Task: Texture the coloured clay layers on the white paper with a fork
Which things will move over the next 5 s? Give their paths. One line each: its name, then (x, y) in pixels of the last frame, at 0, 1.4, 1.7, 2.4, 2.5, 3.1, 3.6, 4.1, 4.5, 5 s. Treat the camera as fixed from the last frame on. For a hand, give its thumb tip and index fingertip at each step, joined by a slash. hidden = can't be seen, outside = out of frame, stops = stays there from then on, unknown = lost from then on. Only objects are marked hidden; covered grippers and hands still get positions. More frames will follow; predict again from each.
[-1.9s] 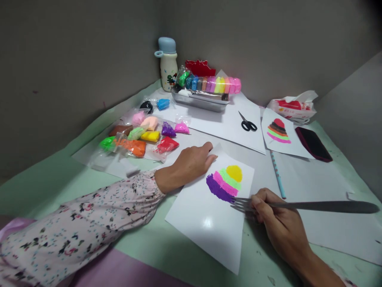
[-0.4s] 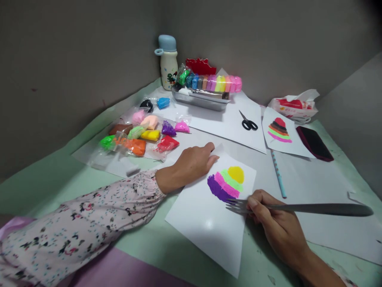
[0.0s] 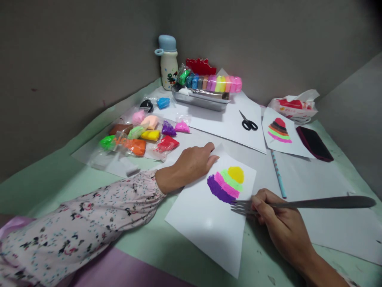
metal fork: (303, 205) (299, 208) (303, 206) (290, 207) (290, 206) (292, 205) (301, 204) (297, 209) (290, 210) (303, 210)
right hand: (255, 198)/(262, 219) (251, 201)/(256, 219) (253, 199)/(260, 220) (244, 194)/(244, 210) (244, 195)/(246, 212) (248, 195)/(251, 214) (253, 196)/(259, 217) (249, 196)/(249, 213) (242, 197)/(242, 209) (251, 199)/(254, 216)

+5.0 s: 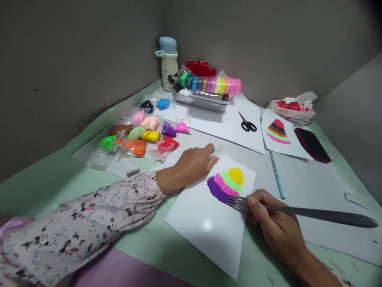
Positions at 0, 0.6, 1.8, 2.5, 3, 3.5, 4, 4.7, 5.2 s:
metal fork: (301, 211) (320, 210) (304, 197) (316, 194) (313, 193) (303, 192) (292, 187) (292, 188) (288, 187)
white paper with yellow, green, pink and purple clay layers: (213, 206) (213, 200) (224, 177) (224, 182) (228, 181) stops
left hand: (216, 160)/(210, 155) (215, 154)/(210, 152) (208, 148)/(205, 144) (208, 154)/(203, 147) (211, 153)/(206, 148) unknown
right hand: (251, 200)/(253, 217) (275, 189)/(263, 187) (263, 188)/(253, 182) (277, 181)/(270, 179) (273, 182)/(265, 180) (261, 183)/(257, 179) (252, 181)/(249, 176) (253, 182)/(249, 180) (249, 182)/(246, 178)

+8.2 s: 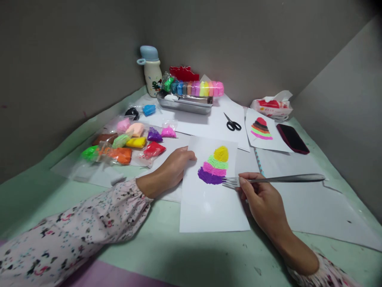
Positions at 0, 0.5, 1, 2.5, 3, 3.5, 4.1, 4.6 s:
metal fork: (273, 179) (267, 181) (271, 180) (275, 179) (263, 179) stops
left hand: (197, 160)/(191, 157) (201, 161)/(195, 156) (199, 161)/(193, 157) (202, 155)/(199, 149) (204, 155)/(199, 144) stops
right hand: (241, 179)/(239, 178) (234, 182)/(231, 180) (240, 181)/(238, 181) (244, 180)/(242, 182) (234, 181)/(231, 182) (239, 181)/(238, 183) stops

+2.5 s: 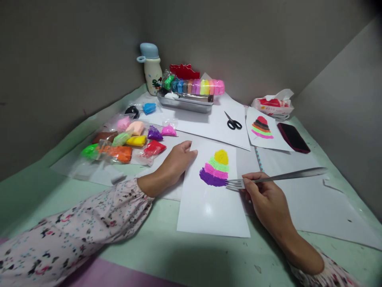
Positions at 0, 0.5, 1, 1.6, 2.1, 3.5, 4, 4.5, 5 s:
metal fork: (276, 178) (264, 177) (269, 177) (267, 179) (267, 178) (265, 158) (238, 146) (232, 152) (226, 152)
white paper with yellow, green, pink and purple clay layers: (213, 185) (216, 187) (215, 187) (216, 187) (216, 188) (205, 202) (205, 196) (207, 202) (207, 203)
left hand: (202, 154)/(199, 148) (204, 153)/(199, 143) (204, 154)/(196, 143) (205, 154)/(199, 143) (204, 154)/(197, 143) (212, 154)/(205, 160) (214, 155)/(213, 152) (209, 162)/(213, 161) (209, 163)/(213, 162)
right hand: (244, 179)/(242, 181) (234, 180)/(231, 181) (240, 180)/(238, 182) (236, 182)/(234, 182) (238, 181)/(236, 183) (237, 170)/(233, 168) (219, 162)/(217, 160) (216, 171)/(211, 170) (213, 171)/(208, 171)

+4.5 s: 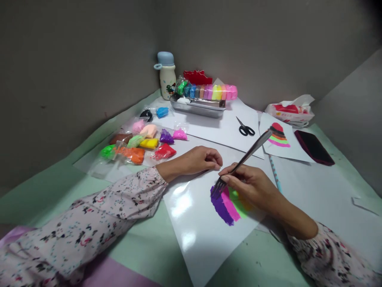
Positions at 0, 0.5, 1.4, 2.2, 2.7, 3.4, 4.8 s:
metal fork: (243, 159) (237, 160) (233, 161) (232, 162) (237, 157) (237, 157) (233, 159)

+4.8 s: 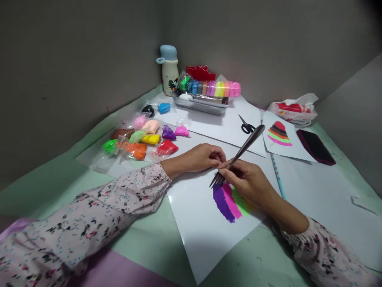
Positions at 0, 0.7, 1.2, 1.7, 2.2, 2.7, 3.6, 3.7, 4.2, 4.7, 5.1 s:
right hand: (223, 172)/(218, 170) (222, 172)/(217, 171) (224, 175)/(221, 177) (225, 169)/(222, 171) (223, 175)/(220, 178) (224, 168)/(224, 171) (225, 169)/(224, 173) (225, 168)/(224, 171) (223, 175)/(220, 176) (225, 168)/(224, 170) (228, 167)/(225, 168)

